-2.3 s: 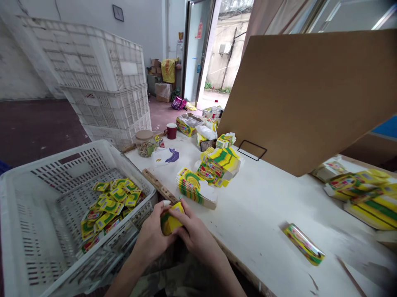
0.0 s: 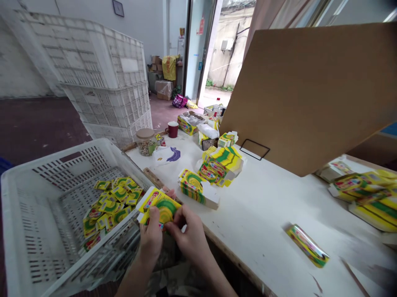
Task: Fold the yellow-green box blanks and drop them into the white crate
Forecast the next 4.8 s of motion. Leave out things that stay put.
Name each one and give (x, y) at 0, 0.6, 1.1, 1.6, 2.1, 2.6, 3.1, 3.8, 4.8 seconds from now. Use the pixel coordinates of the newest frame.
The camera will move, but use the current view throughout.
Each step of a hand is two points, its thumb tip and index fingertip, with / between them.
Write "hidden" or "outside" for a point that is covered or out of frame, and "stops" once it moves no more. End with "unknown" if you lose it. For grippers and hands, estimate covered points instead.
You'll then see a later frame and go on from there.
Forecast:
yellow-green crayon box: (159, 206) (160, 209) (157, 211) (163, 211) (168, 212) (178, 204) (182, 205) (189, 218) (174, 216)
right hand: (168, 225)/(177, 225) (170, 229)/(176, 224) (167, 229)/(175, 212) (168, 226)/(172, 214) (177, 216)/(174, 216) (183, 216)/(173, 209) (195, 204)/(200, 183) (191, 210)/(180, 194) (183, 221)/(176, 214)

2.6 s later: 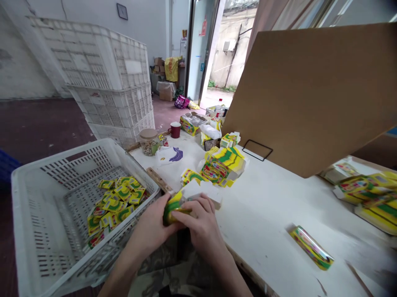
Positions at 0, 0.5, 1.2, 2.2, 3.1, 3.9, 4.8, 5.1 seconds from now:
yellow-green crayon box: (181, 202) (185, 204) (191, 217) (176, 214) hidden hidden hidden hidden
yellow-green crayon box: (195, 178) (195, 178) (195, 178) (195, 178) (195, 180) (151, 210) (182, 212) (194, 221)
left hand: (181, 220)/(172, 195) (187, 223)/(175, 202) (187, 230)/(183, 203) (178, 225)/(174, 206) (161, 203)/(150, 192) (141, 203)/(155, 203) (180, 224)/(175, 203) (188, 232)/(184, 207)
right hand: (185, 214)/(176, 208) (197, 202)/(202, 183) (193, 209)/(182, 193) (186, 220)/(179, 213) (199, 188)/(202, 187) (154, 238)/(167, 221) (189, 211)/(199, 189) (184, 209)/(180, 199)

